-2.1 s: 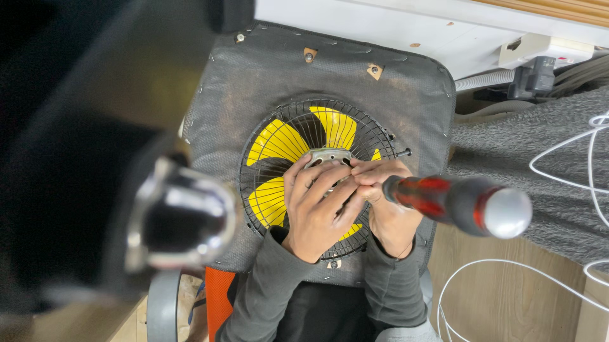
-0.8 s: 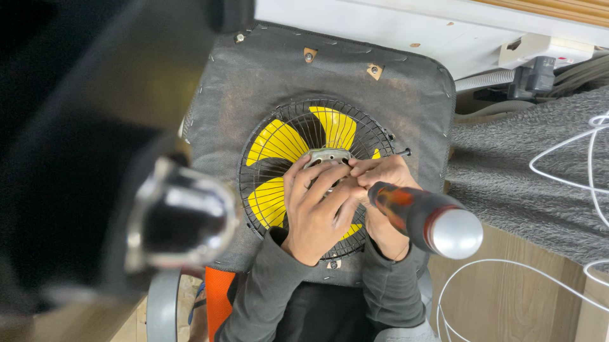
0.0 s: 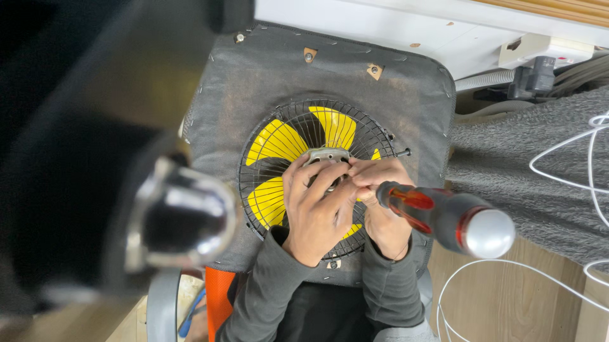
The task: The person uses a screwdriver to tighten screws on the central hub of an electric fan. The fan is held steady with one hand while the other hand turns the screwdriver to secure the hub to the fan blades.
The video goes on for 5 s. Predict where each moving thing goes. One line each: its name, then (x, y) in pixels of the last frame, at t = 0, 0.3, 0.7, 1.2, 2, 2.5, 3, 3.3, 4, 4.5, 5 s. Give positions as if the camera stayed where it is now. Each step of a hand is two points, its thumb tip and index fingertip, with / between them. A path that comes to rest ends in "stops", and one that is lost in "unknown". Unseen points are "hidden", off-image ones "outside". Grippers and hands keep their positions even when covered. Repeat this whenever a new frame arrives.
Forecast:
red and black screwdriver: (421, 208) (417, 208) (423, 205) (424, 203) (452, 203) (445, 180) (421, 188) (404, 186) (431, 197) (447, 189) (452, 185)
right hand: (360, 193)/(361, 182) (356, 191)/(362, 183) (360, 191)/(364, 181) (361, 191)/(369, 182) (368, 189)/(362, 183) (365, 184)/(366, 175) (363, 186)/(360, 178) (361, 186)/(361, 176) (363, 188)/(371, 182) (371, 184)/(361, 179) (367, 184)/(363, 179)

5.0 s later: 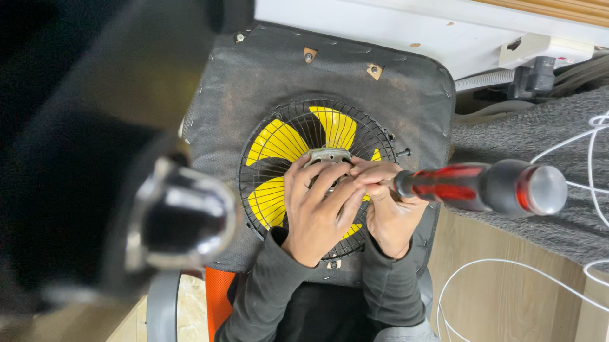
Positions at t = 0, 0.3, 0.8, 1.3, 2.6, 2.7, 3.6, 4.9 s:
red and black screwdriver: (453, 185) (460, 189) (453, 181) (415, 184) (433, 158) (426, 168) (374, 174) (343, 200)
left hand: (362, 189)/(360, 177) (357, 188)/(357, 176) (361, 189)/(355, 177) (357, 189)/(354, 177) (302, 178)/(331, 153) (303, 178)/(334, 152) (316, 190)/(317, 173) (316, 187)/(323, 176)
right hand: (368, 185)/(364, 179) (370, 185)/(362, 180) (366, 183)/(364, 177) (365, 186)/(361, 181) (345, 189)/(340, 189) (344, 188)/(339, 188) (321, 189)/(324, 182) (313, 203)/(322, 182)

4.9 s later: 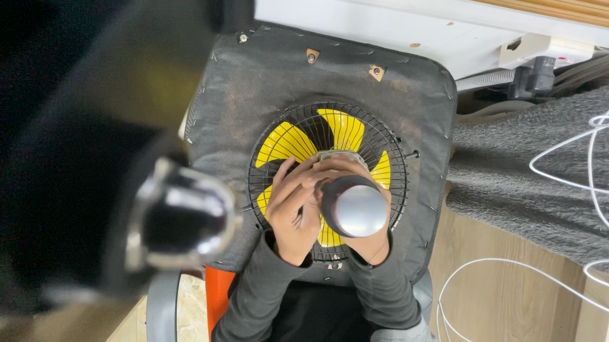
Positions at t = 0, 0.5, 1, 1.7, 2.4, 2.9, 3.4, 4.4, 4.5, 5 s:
red and black screwdriver: (343, 199) (352, 184) (354, 184) (340, 173) (356, 186) (360, 184) (350, 183) (358, 188) (357, 192) (343, 187)
right hand: (313, 202)/(321, 181) (322, 188)/(320, 175) (323, 185)/(328, 171) (328, 183)/(327, 179) (317, 193)/(318, 181) (322, 189)/(325, 175) (316, 193)/(318, 180) (317, 190)/(320, 176) (315, 192)/(319, 179) (318, 186)/(325, 173)

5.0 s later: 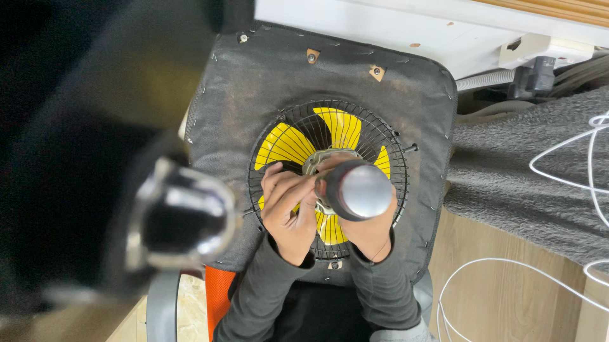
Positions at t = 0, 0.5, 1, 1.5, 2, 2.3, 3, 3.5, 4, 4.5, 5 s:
red and black screwdriver: (343, 187) (347, 201) (359, 192) (344, 189) (375, 187) (349, 200) (331, 206) (337, 202) (337, 202) (364, 199) (338, 197)
right hand: (318, 186)/(325, 173) (318, 204)/(319, 181) (317, 192)/(320, 175) (318, 196)/(323, 185) (319, 189)/(322, 178) (311, 199)/(313, 182) (311, 199)/(317, 179) stops

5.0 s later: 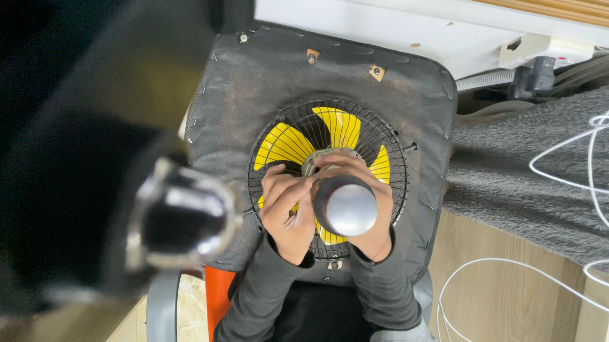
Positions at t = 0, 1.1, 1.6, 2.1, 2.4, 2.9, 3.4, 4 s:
red and black screwdriver: (338, 198) (333, 187) (343, 191) (350, 180) (346, 175) (349, 191) (338, 189) (348, 204)
right hand: (311, 200)/(320, 179) (316, 191)/(325, 171) (315, 191)/(323, 176) (323, 184)/(324, 171) (316, 191)/(319, 179) (314, 189)/(318, 177) (315, 194)/(319, 175) (312, 201)/(323, 182)

